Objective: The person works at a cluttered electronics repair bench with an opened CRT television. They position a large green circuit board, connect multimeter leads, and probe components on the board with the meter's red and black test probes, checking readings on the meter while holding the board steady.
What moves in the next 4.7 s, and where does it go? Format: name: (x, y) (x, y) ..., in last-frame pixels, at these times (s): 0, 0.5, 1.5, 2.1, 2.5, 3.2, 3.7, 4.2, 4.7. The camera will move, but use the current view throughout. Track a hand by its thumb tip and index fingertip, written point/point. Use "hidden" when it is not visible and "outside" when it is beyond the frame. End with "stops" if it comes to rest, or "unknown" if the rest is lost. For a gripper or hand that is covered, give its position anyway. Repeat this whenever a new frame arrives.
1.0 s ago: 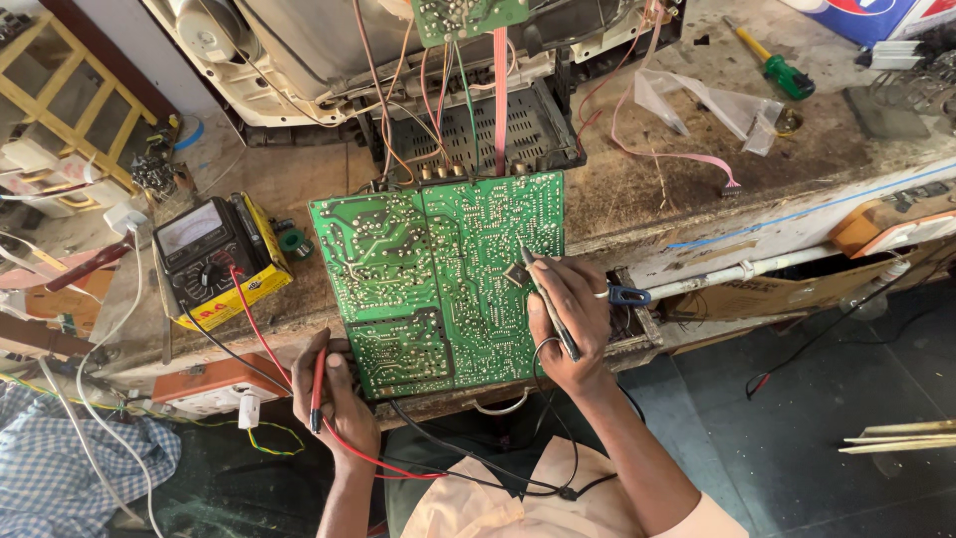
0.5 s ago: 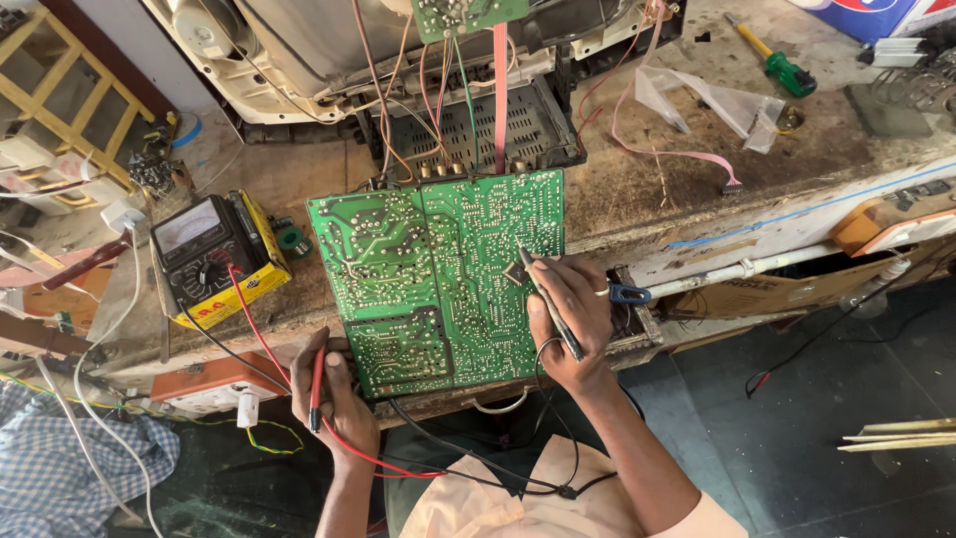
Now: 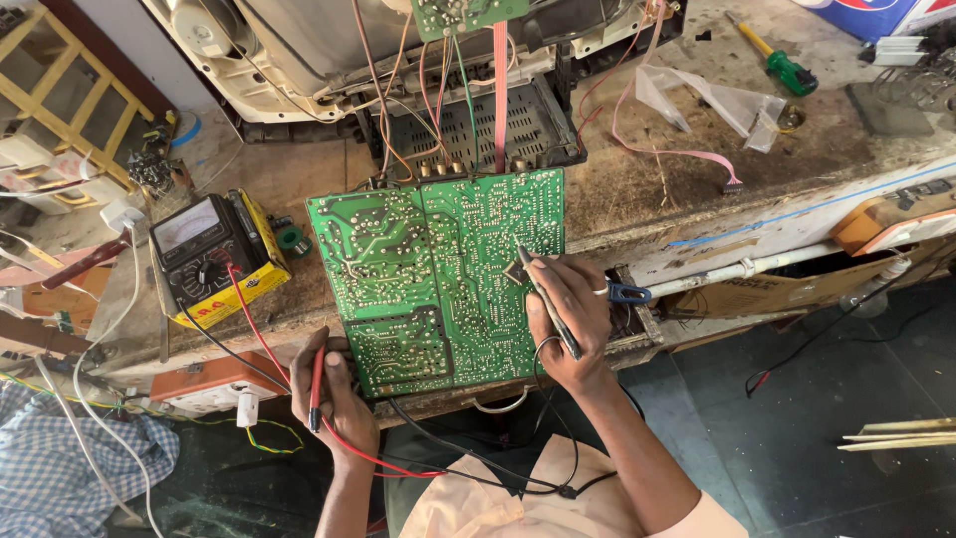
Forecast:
black test probe: (550, 308) (551, 308) (549, 303) (551, 304) (551, 303) (552, 304) (561, 307) (560, 307) (567, 296)
right hand: (531, 292)/(536, 264) (531, 292)/(537, 264) (530, 290)/(537, 262) (532, 290)/(539, 261) (530, 290)/(538, 261) (533, 291)/(539, 263) (543, 293)/(550, 264) (542, 293)/(550, 264) (546, 280)/(557, 250)

